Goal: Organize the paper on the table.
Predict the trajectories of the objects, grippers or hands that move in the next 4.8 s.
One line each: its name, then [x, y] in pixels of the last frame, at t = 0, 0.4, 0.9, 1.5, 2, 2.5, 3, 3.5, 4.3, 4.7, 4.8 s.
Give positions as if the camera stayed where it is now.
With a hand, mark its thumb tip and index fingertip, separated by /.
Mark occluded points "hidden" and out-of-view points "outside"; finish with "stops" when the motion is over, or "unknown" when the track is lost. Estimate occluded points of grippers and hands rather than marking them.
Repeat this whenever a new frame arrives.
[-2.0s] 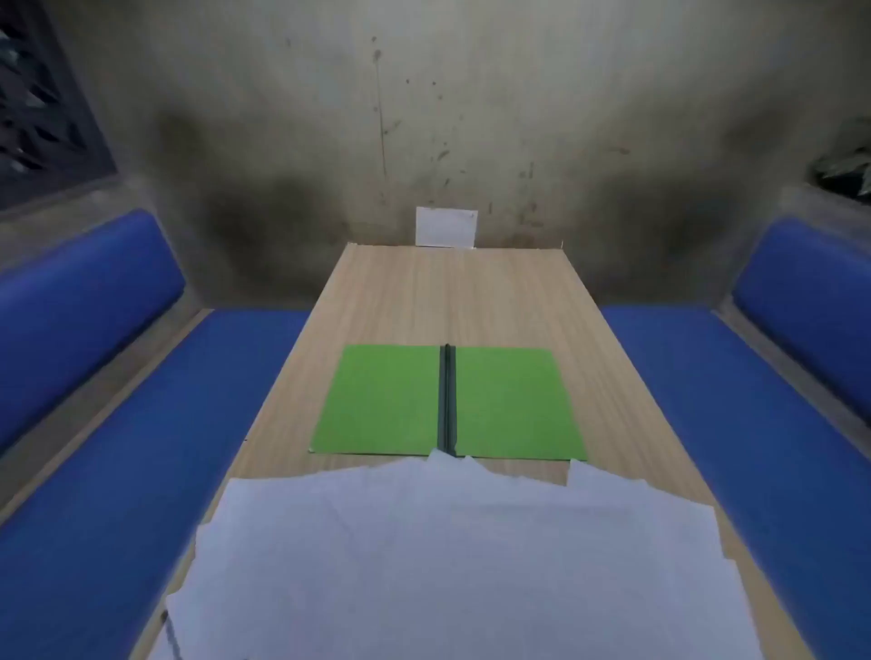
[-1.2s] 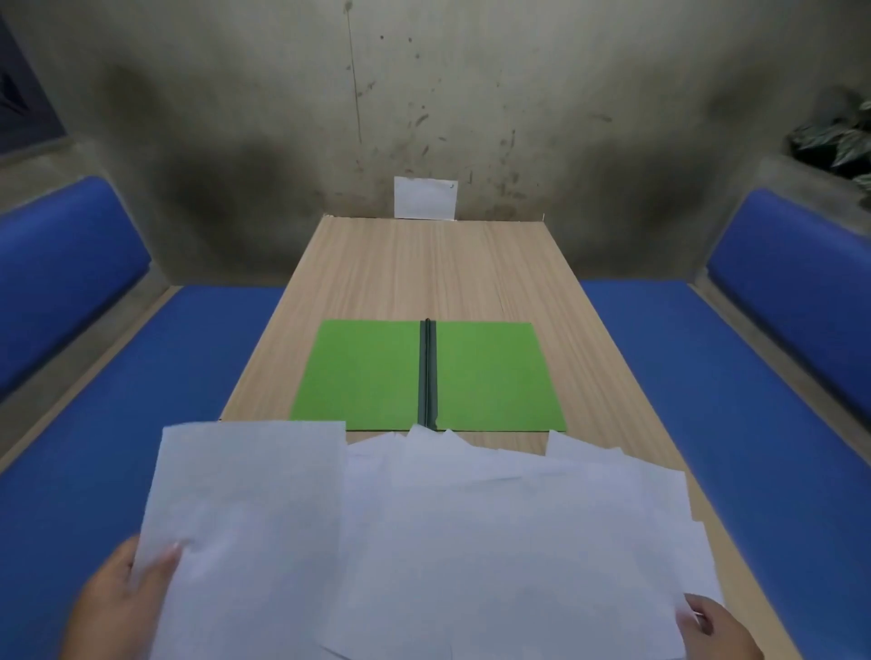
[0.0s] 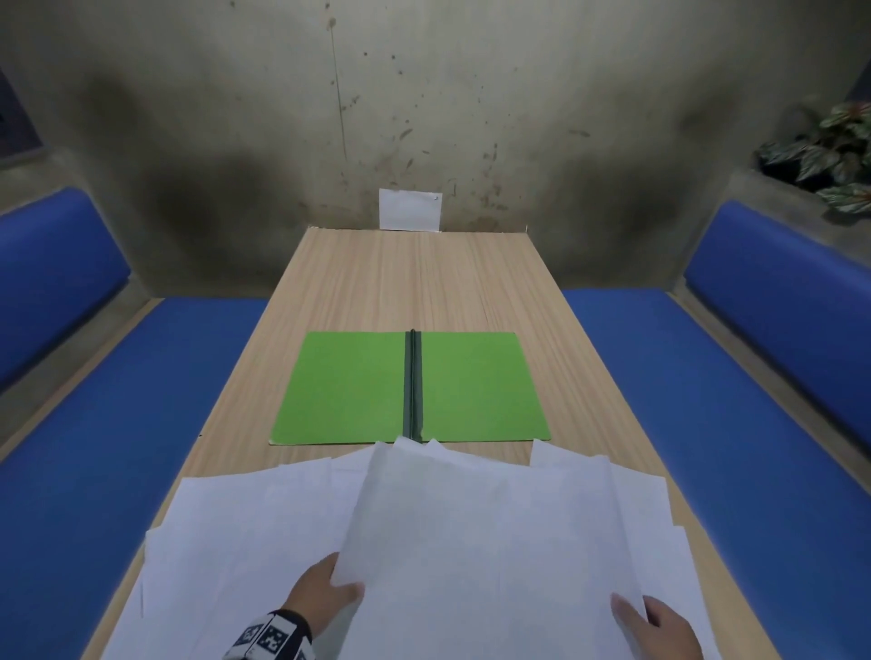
stack of white paper: [429, 558] [373, 539] [348, 518] [465, 499] [447, 528] [443, 542] [437, 547] [320, 527] [291, 590] [272, 595] [262, 600]
white paper sheets: [572, 565] [565, 546] [554, 500] hidden hidden hidden hidden hidden hidden hidden hidden
white paper sheets: hidden hidden hidden hidden hidden hidden hidden [482, 576] [466, 592] [493, 578] [523, 586]
left hand: [359, 584]/[359, 563] [303, 562]/[301, 540] [297, 521]/[298, 502] [373, 511]/[389, 493] [378, 503]/[378, 474] [382, 548]/[371, 513] [393, 573]/[384, 572] [264, 543]/[258, 539] [240, 622]/[227, 637] [209, 627]/[189, 608] [204, 629]/[178, 599]
right hand: [604, 586]/[601, 605] [577, 570]/[614, 558] [609, 522]/[610, 500] [516, 543]/[518, 515] [509, 507]/[512, 473] [508, 551]/[498, 509] [476, 576]/[483, 549] [518, 602]/[530, 612] [495, 576]/[500, 577] [558, 572]/[562, 554] [595, 572]/[588, 561]

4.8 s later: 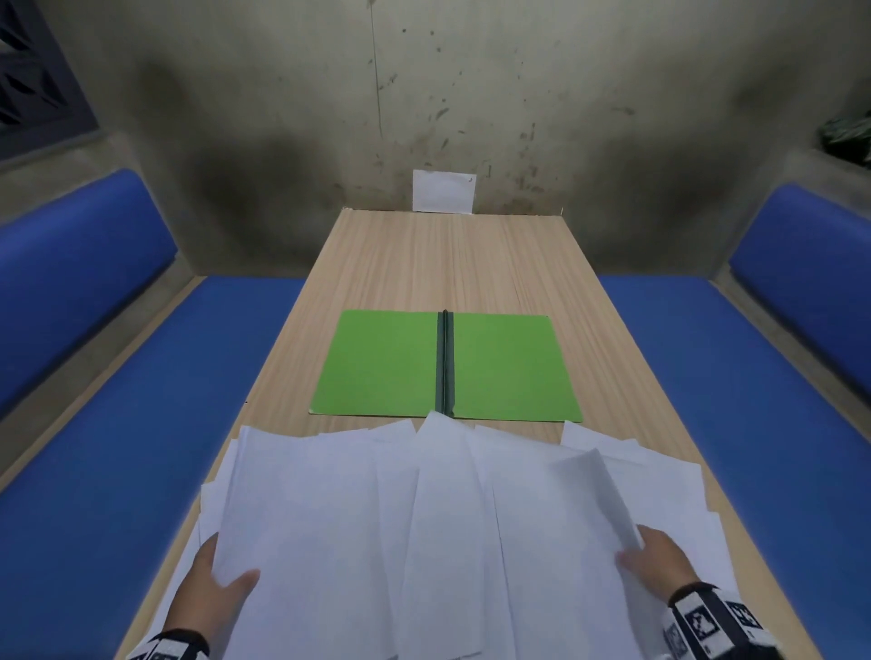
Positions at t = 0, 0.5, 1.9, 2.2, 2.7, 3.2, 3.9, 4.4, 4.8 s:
stack of white paper: [306, 551] [306, 553] [487, 471] [490, 490] [383, 449] [469, 471] [451, 488] [445, 491] [433, 459]
white paper sheets: [551, 558] [565, 568] [548, 448] [538, 461] [580, 388] hidden hidden hidden hidden
left hand: [255, 573]/[232, 545] [257, 578]/[237, 584] [355, 470]/[353, 450] [380, 466]/[407, 467] [332, 462]/[336, 470] [394, 470]/[396, 460] [400, 485]/[392, 442] [401, 461]/[396, 456] [383, 470]/[371, 481]
right hand: [625, 550]/[617, 539] [646, 577]/[644, 580] [615, 400]/[610, 397] [580, 391]/[584, 398] [641, 365]/[638, 353] [528, 432]/[540, 408] [511, 469]/[516, 426] [517, 432]/[503, 433] [513, 490]/[515, 485]

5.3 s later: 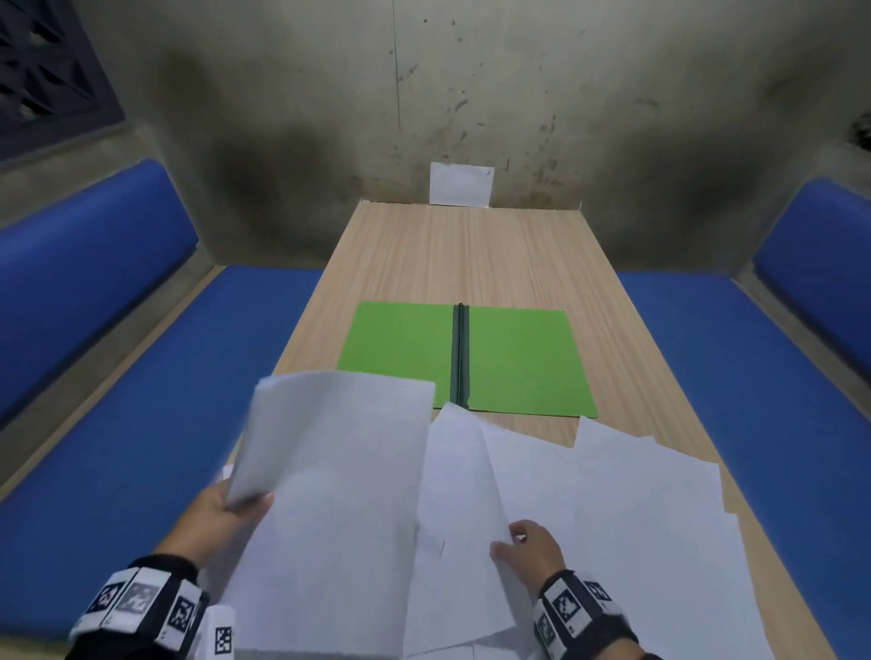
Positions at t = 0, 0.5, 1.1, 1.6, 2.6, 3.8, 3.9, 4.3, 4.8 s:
stack of white paper: [333, 510] [377, 553] [392, 555] [369, 493] [395, 545] [353, 507] [344, 500] [367, 466] [469, 483]
white paper sheets: [463, 531] [582, 553] [609, 549] [550, 563] [559, 519] [561, 531] [563, 529] [586, 487] hidden
left hand: [270, 498]/[270, 498] [328, 509]/[333, 488] [340, 501]/[351, 481] [309, 448]/[321, 434] [355, 574]/[350, 568] [296, 504]/[292, 476] [285, 493]/[280, 466] [313, 465]/[324, 458] [408, 479]/[401, 467]
right hand: [493, 545]/[498, 543] [654, 575]/[670, 597] [709, 600]/[710, 565] [613, 603]/[637, 592] [615, 504]/[615, 503] [625, 545]/[623, 538] [631, 545]/[626, 542] [635, 501]/[629, 495] [562, 479]/[544, 473]

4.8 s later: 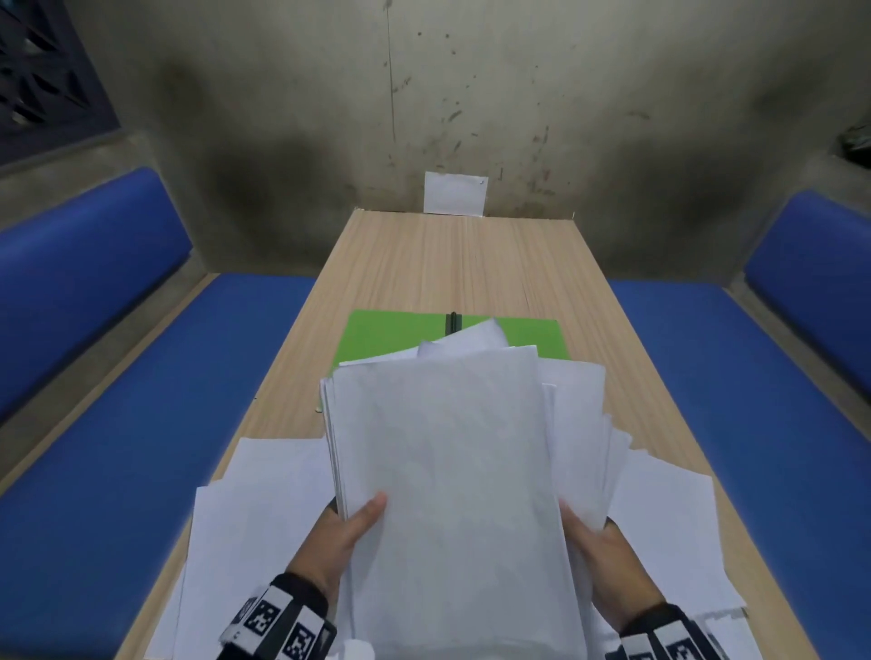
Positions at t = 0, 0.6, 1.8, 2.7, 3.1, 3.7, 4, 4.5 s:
stack of white paper: [456, 497] [450, 470] [437, 490] [328, 485] [301, 546] [305, 553] [305, 553] [304, 526]
white paper sheets: hidden hidden hidden hidden [426, 540] [429, 534] [423, 532] [499, 462]
left hand: [392, 494]/[388, 480] [403, 505]/[372, 450] [388, 514]/[380, 493] [279, 507]/[278, 507] [250, 562]/[228, 576] [247, 570]/[232, 591] [244, 578]/[229, 592] [251, 541]/[246, 522]
right hand: [549, 493]/[532, 486] [516, 515]/[517, 481] [486, 503]/[488, 472] [633, 564]/[666, 560] [572, 575]/[589, 592] [461, 550]/[470, 553] [439, 544]/[461, 545] [550, 489]/[563, 497]

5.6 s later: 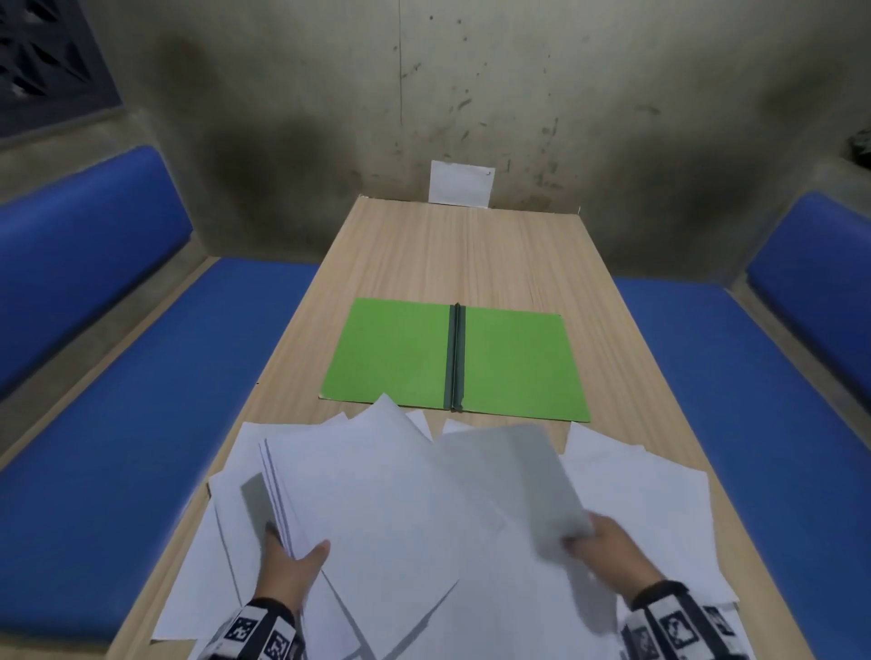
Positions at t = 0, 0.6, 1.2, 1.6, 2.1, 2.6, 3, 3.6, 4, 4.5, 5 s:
stack of white paper: [361, 517] [382, 473] [460, 474] [448, 484] [448, 496] [451, 481] [319, 466] [320, 537] [318, 538] [352, 545] [358, 530]
white paper sheets: [517, 524] [552, 459] hidden hidden hidden hidden hidden hidden hidden hidden hidden
white paper sheets: hidden hidden hidden hidden hidden hidden [604, 543] [644, 550] [627, 561] [588, 548] [676, 473]
left hand: [328, 541]/[284, 524] [340, 500]/[344, 486] [403, 487]/[390, 465] [410, 481]/[388, 441] [357, 408]/[370, 418] [393, 497]/[381, 507] [280, 488]/[273, 490] [267, 556]/[238, 569] [268, 560]/[250, 569] [289, 556]/[284, 551] [295, 534]/[291, 526]
right hand: [567, 548]/[553, 541] [592, 433]/[585, 422] [505, 476]/[505, 450] [501, 466]/[511, 432] [520, 411]/[518, 427] [489, 501]/[494, 491] [635, 581]/[635, 617] [716, 584]/[708, 581] [715, 601]/[724, 603] [652, 575]/[668, 548] [749, 496]/[743, 484]

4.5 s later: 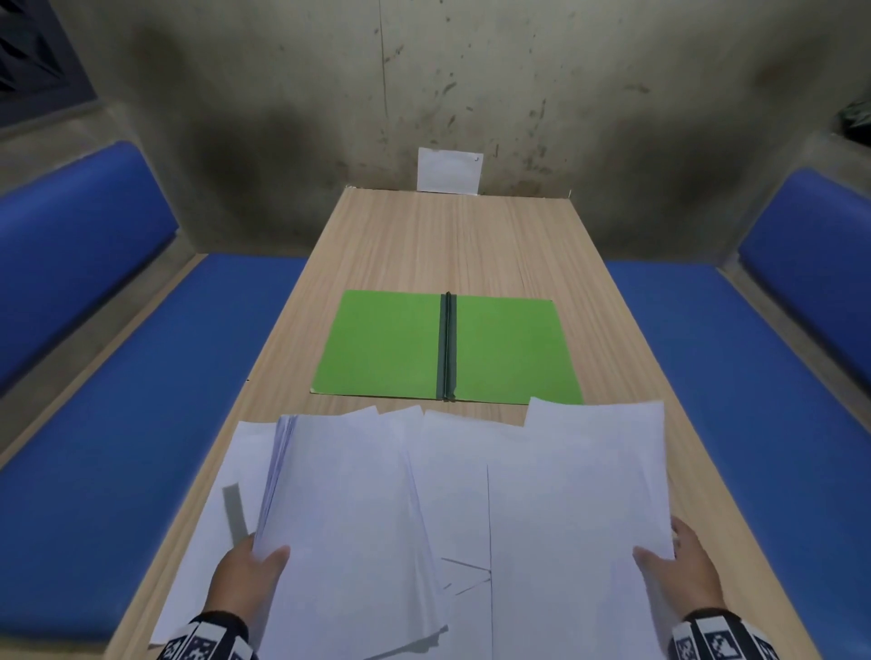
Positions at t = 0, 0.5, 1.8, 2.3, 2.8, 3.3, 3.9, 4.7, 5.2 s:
stack of white paper: [347, 538] [352, 523] [353, 511] [348, 509] [349, 509] [355, 480] [459, 475] [457, 431] [457, 473]
white paper sheets: [582, 531] [667, 454] [524, 532] [677, 455] [536, 535] [579, 486] hidden hidden hidden
left hand: [283, 551]/[278, 547] [288, 529]/[284, 521] [289, 524]/[281, 522] [286, 522]/[279, 518] [291, 514]/[286, 510] [299, 488]/[284, 459] [389, 479]/[385, 454] [388, 470]/[376, 425] [371, 395]/[380, 384]
right hand: [645, 555]/[661, 528] [739, 474]/[733, 462] [590, 540]/[585, 545] [710, 457]/[711, 457] [585, 531]/[590, 531] [634, 492]/[631, 479] [516, 474]/[513, 452] [510, 457]/[512, 424] [563, 405]/[535, 411]

